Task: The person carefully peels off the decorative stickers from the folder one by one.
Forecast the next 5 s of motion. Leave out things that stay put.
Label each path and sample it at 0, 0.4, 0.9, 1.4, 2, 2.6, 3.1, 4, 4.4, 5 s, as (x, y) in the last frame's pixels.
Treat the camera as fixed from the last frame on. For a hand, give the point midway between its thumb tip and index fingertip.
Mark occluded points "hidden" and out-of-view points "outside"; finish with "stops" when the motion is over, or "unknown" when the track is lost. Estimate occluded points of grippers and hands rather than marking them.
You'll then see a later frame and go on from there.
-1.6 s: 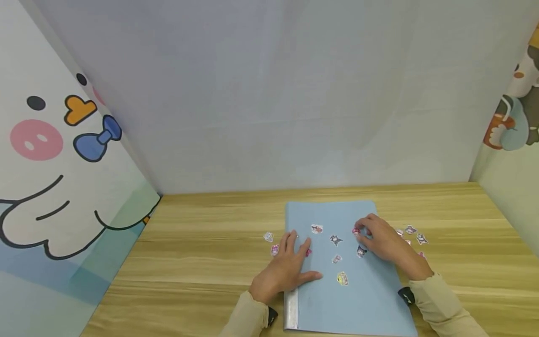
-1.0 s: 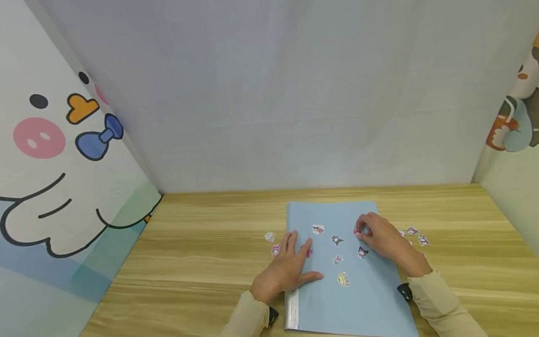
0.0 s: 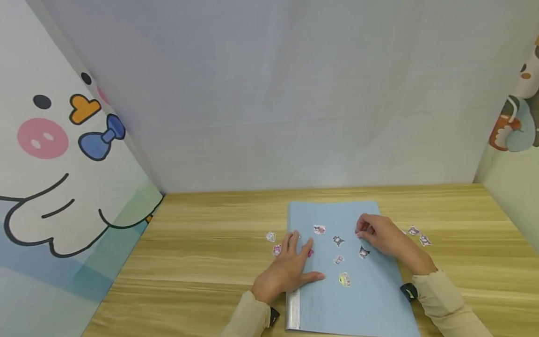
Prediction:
round pink cartoon sticker: (358, 231) (359, 233) (369, 230) (384, 227) (391, 225) (390, 227) hidden hidden hidden (390, 224)
right hand: (349, 230) (349, 230) (359, 225) (374, 222) (379, 222) (378, 223) (376, 223) (359, 237) (353, 245) (352, 246)

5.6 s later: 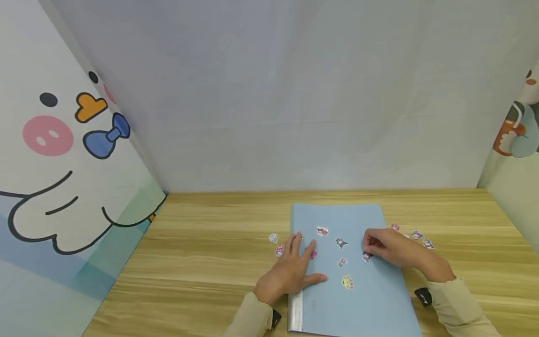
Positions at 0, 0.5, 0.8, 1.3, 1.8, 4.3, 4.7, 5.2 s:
purple hooded character sticker: (367, 256) (366, 257) (372, 257) (386, 252) (410, 250) (439, 256) stops
right hand: (355, 245) (357, 248) (362, 247) (375, 242) (396, 243) (409, 236) (378, 232) (356, 241)

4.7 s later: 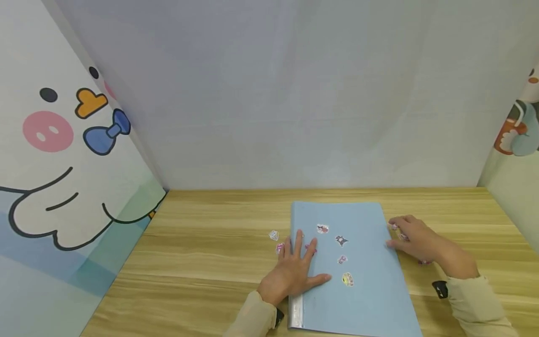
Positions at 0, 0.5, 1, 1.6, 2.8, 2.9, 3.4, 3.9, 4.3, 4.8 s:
right hand: (378, 230) (356, 238) (349, 243) (346, 244) unknown

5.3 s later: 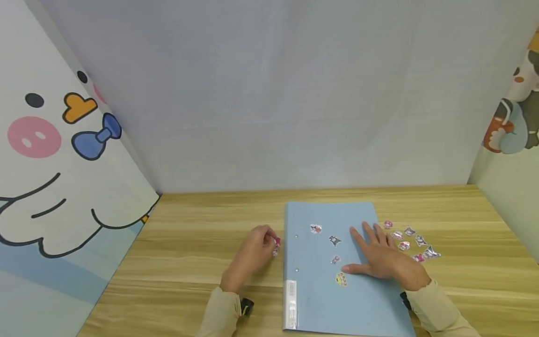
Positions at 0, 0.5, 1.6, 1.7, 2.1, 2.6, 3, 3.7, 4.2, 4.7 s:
magenta character sticker: (276, 242) (266, 247) (260, 251) stops
left hand: (271, 237) (264, 244) (259, 246) (259, 246) (262, 238) (287, 232) (293, 232) (307, 227) stops

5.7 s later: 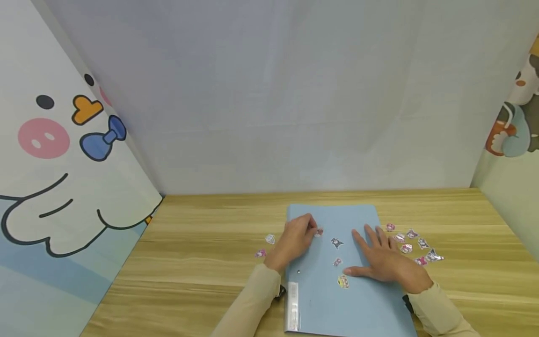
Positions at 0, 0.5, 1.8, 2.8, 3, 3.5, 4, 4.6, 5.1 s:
white and red cartoon sticker: (318, 232) (311, 236) (286, 240) (256, 243) (253, 245) stops
left hand: (309, 225) (305, 230) (282, 235) (254, 236) (252, 239) (252, 243) (254, 243) (264, 238) (290, 238)

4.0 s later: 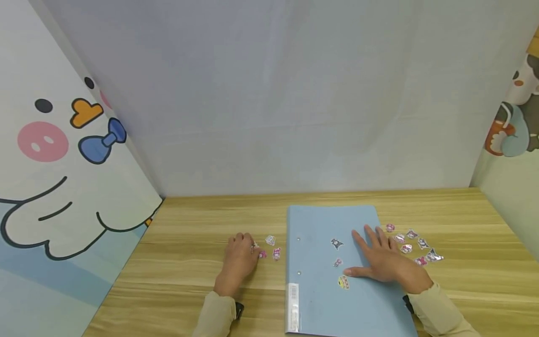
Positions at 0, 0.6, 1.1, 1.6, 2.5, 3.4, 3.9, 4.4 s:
left hand: (255, 244) (266, 239) (291, 239) (305, 242) (323, 238) stops

